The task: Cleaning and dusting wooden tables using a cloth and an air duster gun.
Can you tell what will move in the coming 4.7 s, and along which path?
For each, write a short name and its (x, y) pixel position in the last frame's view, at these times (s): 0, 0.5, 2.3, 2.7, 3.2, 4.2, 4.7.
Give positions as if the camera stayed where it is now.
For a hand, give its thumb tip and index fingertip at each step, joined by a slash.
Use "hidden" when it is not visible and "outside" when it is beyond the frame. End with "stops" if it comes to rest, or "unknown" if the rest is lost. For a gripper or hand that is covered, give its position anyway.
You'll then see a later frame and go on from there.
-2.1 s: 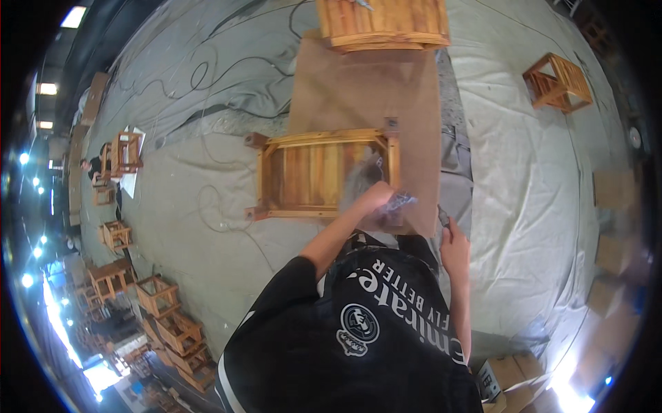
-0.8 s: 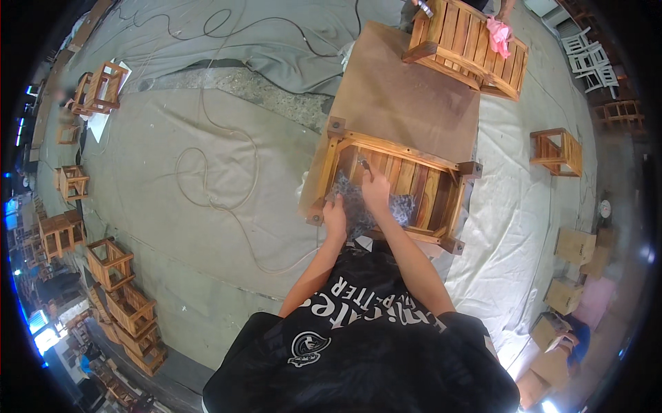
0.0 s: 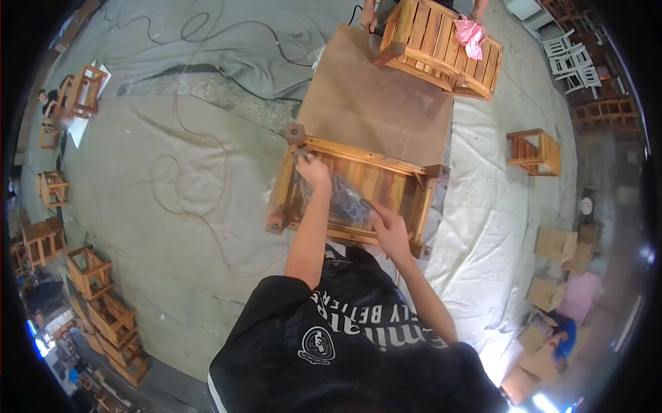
blue-grey leopard-print cloth: (342, 199) (355, 196) (330, 211) (329, 210) (329, 203) (381, 201) (394, 206)
metal air duster gun: (367, 205) (429, 230) (366, 183) (361, 187) (341, 191) (421, 248) (402, 258)
left hand: (308, 151)/(306, 152) (329, 153)/(327, 155) (325, 201)/(316, 197) (322, 197)/(313, 194) (314, 175)/(306, 176) (354, 159)/(351, 160) (390, 183)/(384, 178)
right hand: (372, 214)/(370, 204) (440, 251)/(439, 238) (361, 183)/(363, 177) (352, 187)/(356, 183) (349, 195)/(346, 195) (426, 269)/(424, 255) (410, 271)/(408, 256)

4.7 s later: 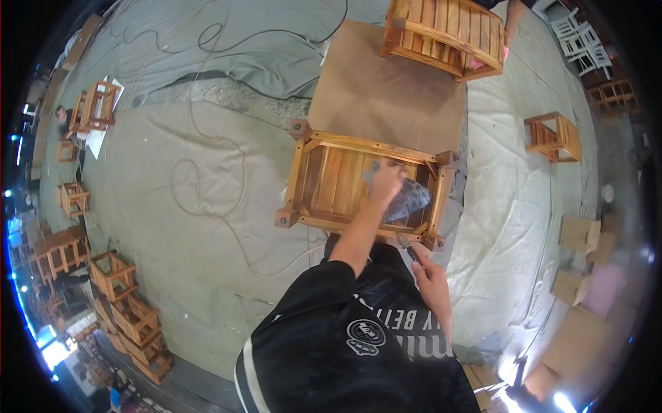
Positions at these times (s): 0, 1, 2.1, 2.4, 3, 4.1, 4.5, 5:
blue-grey leopard-print cloth: (405, 196) (338, 182) (310, 264) (305, 235) (329, 232) (368, 239) (312, 242) (265, 234)
metal air duster gun: (410, 250) (314, 239) (318, 272) (365, 279) (424, 264) (398, 288) (366, 252) (284, 211)
left hand: (400, 173)/(394, 168) (319, 179)/(314, 171) (290, 245)/(289, 240) (296, 220)/(293, 217) (314, 215)/(322, 214) (361, 225)/(357, 219) (292, 223)/(305, 216) (251, 233)/(264, 228)
right hand: (418, 263)/(416, 247) (324, 255)/(319, 237) (327, 280)/(322, 268) (374, 293)/(372, 278) (422, 274)/(426, 265) (401, 302)/(406, 290) (369, 260)/(369, 248) (293, 212)/(295, 206)

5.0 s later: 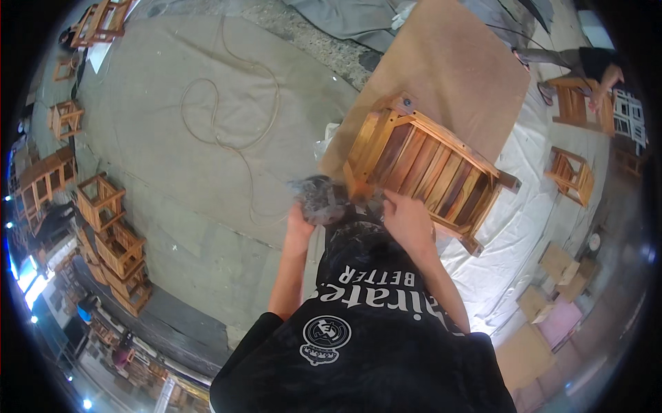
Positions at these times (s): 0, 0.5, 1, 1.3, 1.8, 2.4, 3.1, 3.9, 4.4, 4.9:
blue-grey leopard-print cloth: (321, 198) (313, 186) (349, 154) (340, 152) (330, 168) (322, 183) (321, 179) (306, 191) stops
metal air duster gun: (378, 196) (363, 167) (391, 185) (410, 193) (400, 195) (379, 197) (380, 191) (378, 188) (378, 190) (376, 184)
left hand: (306, 194)/(319, 189) (307, 189)/(314, 189) (358, 174)/(353, 169) (356, 176)/(349, 172) (334, 171)/(322, 178) (320, 186)/(314, 195) (319, 183)/(307, 194) (307, 197)/(292, 203) (308, 198)/(294, 203) (326, 177)/(316, 169)
right hand: (391, 202)/(389, 193) (372, 161)/(375, 161) (405, 186)/(400, 181) (421, 198)/(418, 192) (411, 202)/(408, 192) (386, 210)/(385, 199) (386, 204)/(386, 194) (385, 200)/(384, 195) (384, 196)/(387, 191) (389, 190)/(392, 185)

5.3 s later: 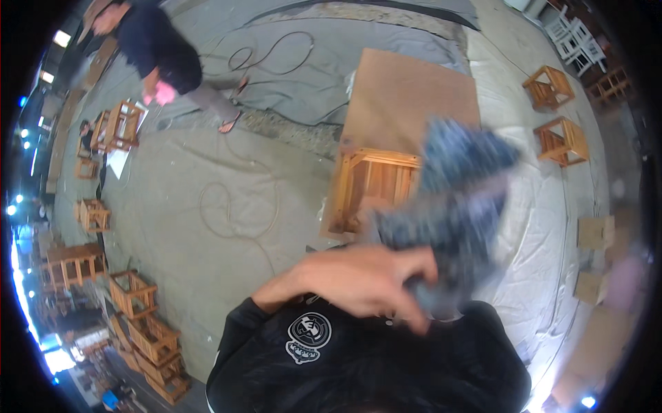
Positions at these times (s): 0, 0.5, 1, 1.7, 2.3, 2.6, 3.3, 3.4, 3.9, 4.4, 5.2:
blue-grey leopard-print cloth: (455, 212) (510, 237) (505, 268) (458, 261) (283, 310) (298, 308) (330, 305) (331, 302) (304, 216) (357, 157) (344, 165)
metal air duster gun: (349, 217) (350, 220) (352, 222) (358, 219) (363, 217) (355, 219) (351, 218) (358, 224) (399, 261) (395, 250) (408, 255)
left hand: (396, 327)/(428, 320) (500, 335)/(498, 317) outside/(554, 407) (408, 359)/(416, 337) (275, 322)/(279, 307) (321, 323)/(336, 315) (332, 314)/(338, 320) (332, 312)/(331, 319) (320, 221)/(313, 218) (369, 191)/(368, 193) (354, 220)/(354, 220)
right hand: (363, 214)/(367, 212) (339, 224)/(352, 223) (360, 224)/(363, 224) (366, 224)/(365, 221) (372, 216)/(367, 216) (364, 216)/(359, 216) (357, 215)/(358, 211) (357, 215)/(357, 211) (409, 263)/(405, 257) (406, 263)/(406, 253) (418, 270)/(418, 259)

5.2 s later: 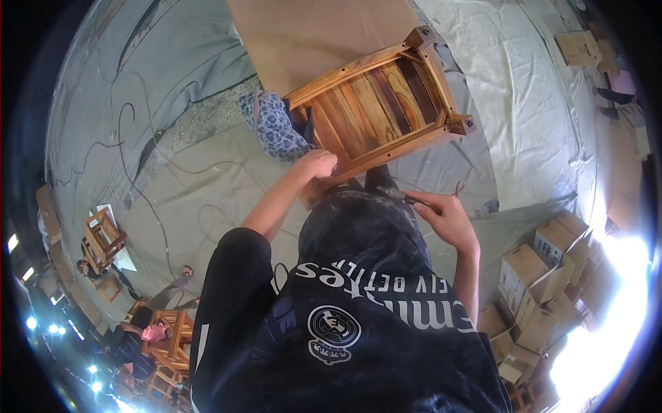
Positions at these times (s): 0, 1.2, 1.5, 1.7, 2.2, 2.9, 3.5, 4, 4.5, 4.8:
blue-grey leopard-print cloth: (276, 126) (290, 133) (291, 132) (291, 130) (294, 130) (291, 163) (303, 158) (302, 157) (305, 156) (311, 156)
metal air duster gun: (398, 195) (408, 234) (418, 217) (420, 220) (417, 226) (423, 207) (306, 137) (292, 123) (293, 121) (310, 125)
left hand: (326, 171)/(326, 170) (347, 159)/(344, 146) (336, 158)/(344, 155) (333, 135)/(340, 131) (331, 132)/(323, 116) (334, 165)/(326, 160) (320, 156)/(312, 153) (313, 151)/(304, 151) stops
right hand: (418, 207)/(413, 192) (410, 233)/(410, 230) (417, 223)/(421, 218) (418, 226)/(423, 222) (418, 231)/(421, 228) (427, 210)/(426, 208) (317, 147)/(316, 138) (297, 133)/(298, 122) (297, 128)/(298, 119) (316, 133)/(317, 122)

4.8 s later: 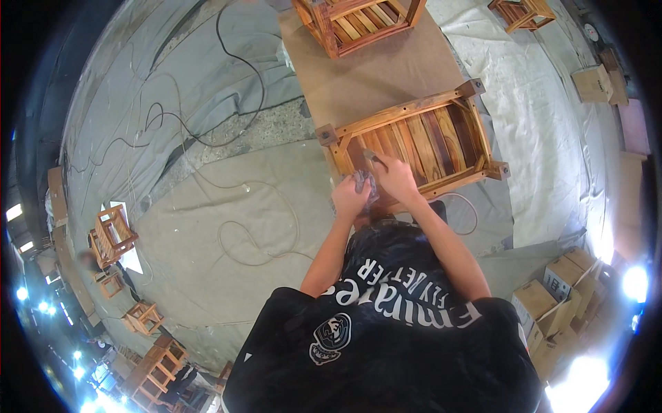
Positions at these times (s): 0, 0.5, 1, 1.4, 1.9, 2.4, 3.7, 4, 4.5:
blue-grey leopard-print cloth: (365, 187) (347, 165) (354, 203) (404, 158) (430, 150) (424, 158) (378, 176) (381, 175) (409, 168)
metal air duster gun: (372, 158) (410, 202) (490, 202) (464, 216) (500, 234) (494, 225) hidden hidden (491, 243)
left hand: (369, 180)/(359, 182) (361, 147)/(359, 143) (375, 190)/(366, 191) (398, 128)/(381, 131) (457, 127)/(450, 126) (459, 167)/(461, 163) (428, 176)/(416, 172) (430, 173)/(419, 171) (463, 169)/(463, 164)
right hand: (379, 166)/(378, 156) (420, 216)/(421, 199) (491, 221)/(495, 208) (467, 235)/(471, 221) (499, 250)/(503, 239) (498, 239)/(501, 228) (483, 159)/(485, 157) (488, 163)/(489, 161) (498, 251)/(499, 243)

